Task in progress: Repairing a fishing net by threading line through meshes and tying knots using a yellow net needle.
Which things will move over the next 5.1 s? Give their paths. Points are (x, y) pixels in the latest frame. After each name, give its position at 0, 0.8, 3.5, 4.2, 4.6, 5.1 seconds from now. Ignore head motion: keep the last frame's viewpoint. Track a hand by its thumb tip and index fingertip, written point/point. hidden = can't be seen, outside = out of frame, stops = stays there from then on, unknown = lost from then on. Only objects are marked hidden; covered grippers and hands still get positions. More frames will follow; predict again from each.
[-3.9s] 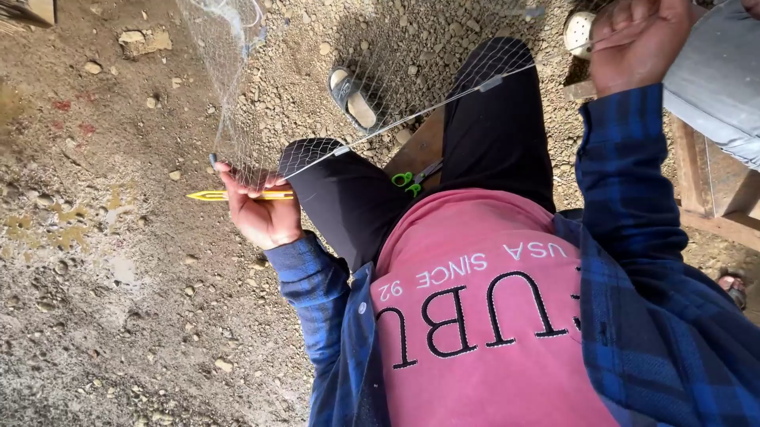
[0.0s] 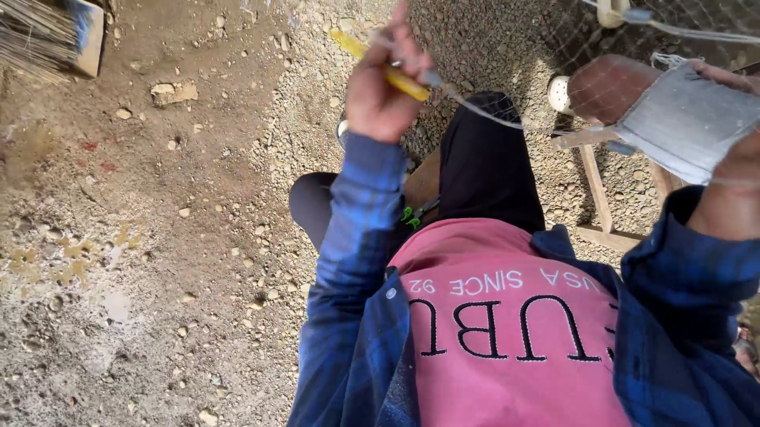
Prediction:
yellow net needle: (380, 65) (219, 243) (382, 149) (466, 137) (439, 170) (426, 191)
fishing net with weighted line: (558, 77) (391, 147) (524, 113) (560, 106) (500, 122) (446, 142)
left hand: (382, 34)/(406, 10) (215, 218)/(211, 209) (373, 124)/(393, 106) (470, 110)/(500, 94) (450, 149)/(462, 143) (438, 173)/(450, 166)
right hand: outside/(709, 78) (579, 90)/(565, 91) (758, 77)/(709, 64) (738, 88)/(717, 55) (670, 91)/(639, 55) (502, 127)/(480, 139)

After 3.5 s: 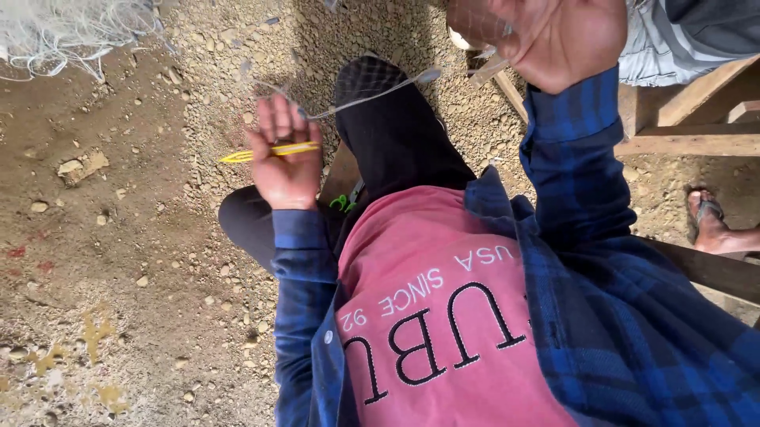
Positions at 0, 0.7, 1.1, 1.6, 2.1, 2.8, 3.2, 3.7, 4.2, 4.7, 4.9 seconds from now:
yellow net needle: (271, 152) (334, 110) (325, 153) (320, 179) (293, 194) (305, 186) (312, 184) (314, 183) (310, 181) (300, 181) (343, 196)
fishing net with weighted line: (380, 65) (413, 46) (366, 83) (318, 122) (298, 132) (320, 135) (325, 134) (328, 131) (324, 133) (338, 120) (342, 117)
left hand: (250, 129)/(261, 103) (326, 81)/(348, 54) (326, 128)/(337, 117) (324, 156)/(335, 145) (295, 171)/(301, 159) (312, 162)/(320, 148) (316, 161)/(325, 148) (324, 160)/(334, 148) (317, 159)/(327, 147) (323, 179)/(326, 172) (335, 208)/(333, 207)
right hand: outside outside outside (366, 87)/(354, 108) (360, 101)/(357, 104) (367, 120)/(372, 112) (373, 117)/(374, 110) (380, 111)/(379, 105) (361, 126)/(372, 123) (373, 118)/(382, 114) (376, 112)/(385, 109)

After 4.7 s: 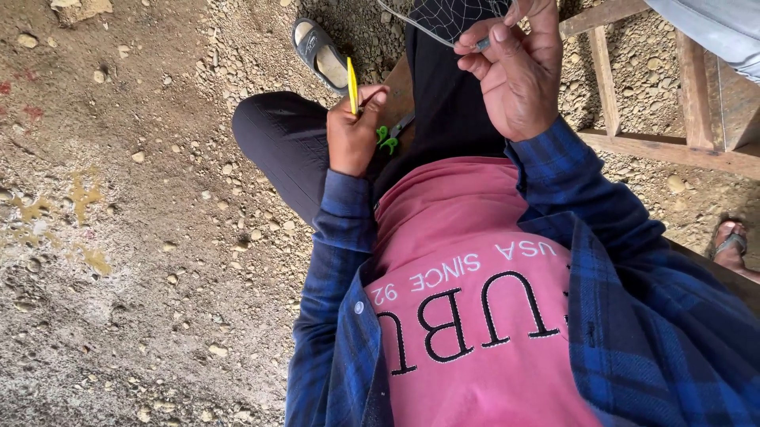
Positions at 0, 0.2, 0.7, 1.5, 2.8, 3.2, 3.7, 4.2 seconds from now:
yellow net needle: (353, 90) (388, 123) (403, 127) (397, 130) (377, 116) (427, 208) (421, 102) (418, 106)
fishing net with weighted line: (445, 18) (452, 15) (466, 4) (493, 22) outside outside outside outside
green-handled scissors: (393, 134) (393, 134) (393, 134) (402, 132) (406, 107) (460, 201) (446, 54) (439, 54)
left hand: (382, 96)/(387, 88) (375, 135)/(372, 133) (383, 133)/(382, 133) (389, 147)/(382, 127) (414, 134)/(405, 106) (433, 220)/(457, 201) (388, 104)/(403, 41) (400, 90)/(399, 38)
right hand: (496, 28)/(508, 26) (504, 21)/(515, 20) (510, 14)/(516, 7) (505, 11)/(503, 17) outside outside outside outside

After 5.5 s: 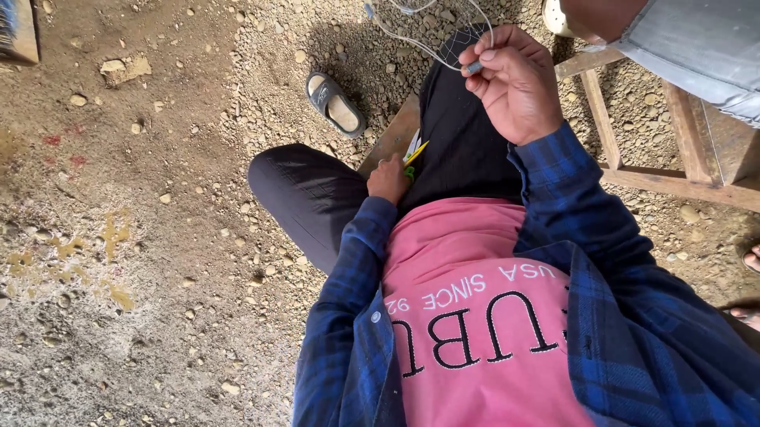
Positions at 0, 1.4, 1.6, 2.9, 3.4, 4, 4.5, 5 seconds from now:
yellow net needle: (413, 157) (240, 238) (243, 233) (273, 225) (291, 208) (307, 220) (318, 195) (444, 235)
fishing net with weighted line: (437, 30) (270, 176) (276, 172) (299, 159) (330, 147) (319, 158) (320, 143) (326, 142)
green-handled scissors: (411, 158) (365, 206) stops
left hand: (406, 175)/(397, 166) (258, 214)/(263, 214) (263, 211)/(268, 204) (312, 207)/(309, 199) (290, 233)/(282, 205) (304, 231)/(300, 216) (304, 211)/(308, 191) (432, 225)/(444, 228)
right hand: (481, 58)/(482, 52) (302, 186)/(307, 176) (303, 191)/(309, 173) (311, 187)/(305, 184) (341, 180)/(335, 175) (337, 189)/(335, 186) (346, 181)/(347, 171) (345, 171)/(342, 166)

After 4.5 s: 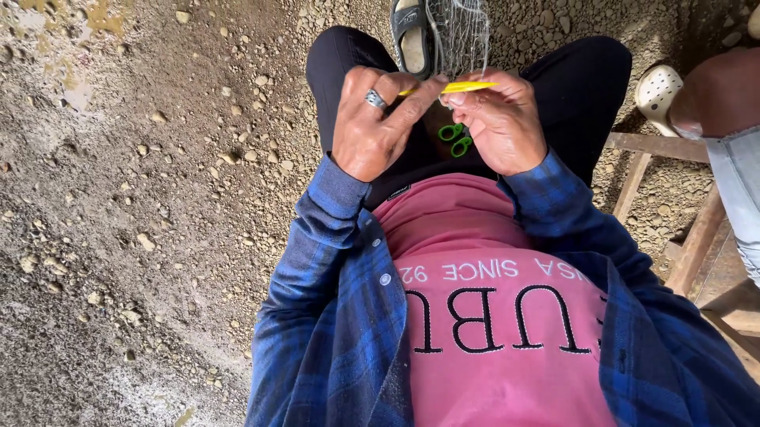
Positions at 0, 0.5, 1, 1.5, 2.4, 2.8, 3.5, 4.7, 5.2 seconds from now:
yellow net needle: (445, 88) (536, 204) (544, 212) (551, 219) (567, 239) (571, 245) (416, 106) (386, 98) (413, 143)
left hand: (418, 96)/(440, 76) (531, 187)/(539, 198) (531, 191)/(543, 198) (541, 211)/(551, 207) (549, 236)/(565, 228) (552, 241)/(570, 233) (393, 119)/(411, 98) (411, 98)/(431, 82) (459, 163)/(460, 166)
right hand: (452, 99)/(459, 90) (457, 89)/(455, 82) (462, 87)/(457, 72) (469, 80)/(458, 77) (451, 83)/(453, 80) (452, 80)/(453, 79) (452, 96)/(456, 93) (461, 94)/(461, 84) (445, 105)/(449, 106)

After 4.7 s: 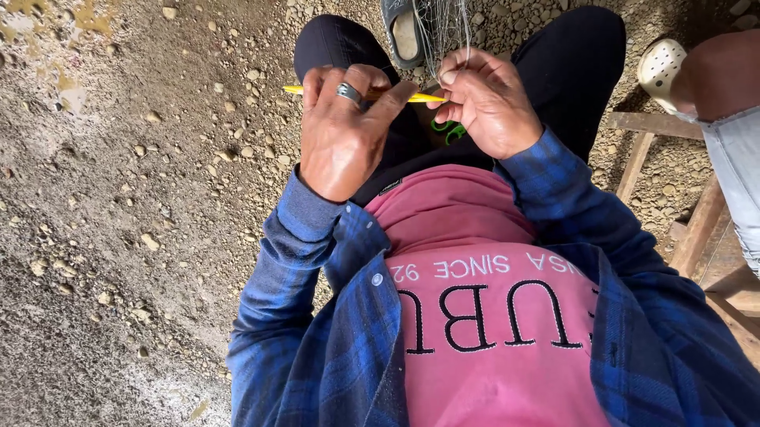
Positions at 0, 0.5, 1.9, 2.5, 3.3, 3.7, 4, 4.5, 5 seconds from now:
yellow net needle: (366, 94) (398, 139) (375, 133) (429, 97) (361, 100) (413, 147) (386, 280) (390, 190) (386, 140)
fishing net with weighted line: (444, 33) (434, 44) (439, 51) (465, 31) (451, 42) (443, 46) (436, 49) (429, 53) (441, 54)
left hand: (392, 93)/(411, 75) (447, 157)/(448, 161) (387, 126)/(405, 111) (435, 104)/(457, 81) (393, 101)/(414, 89) (440, 151)/(465, 141) (383, 274)/(394, 267) (404, 193)/(427, 165) (390, 137)/(406, 120)
right hand: (448, 84)/(447, 73) (431, 96)/(435, 98) (437, 115)/(439, 109) (455, 93)/(460, 87) (448, 96)/(456, 93) (436, 106)/(440, 105) (439, 110)/(440, 108) (431, 121)/(431, 116) (438, 120)/(440, 114)

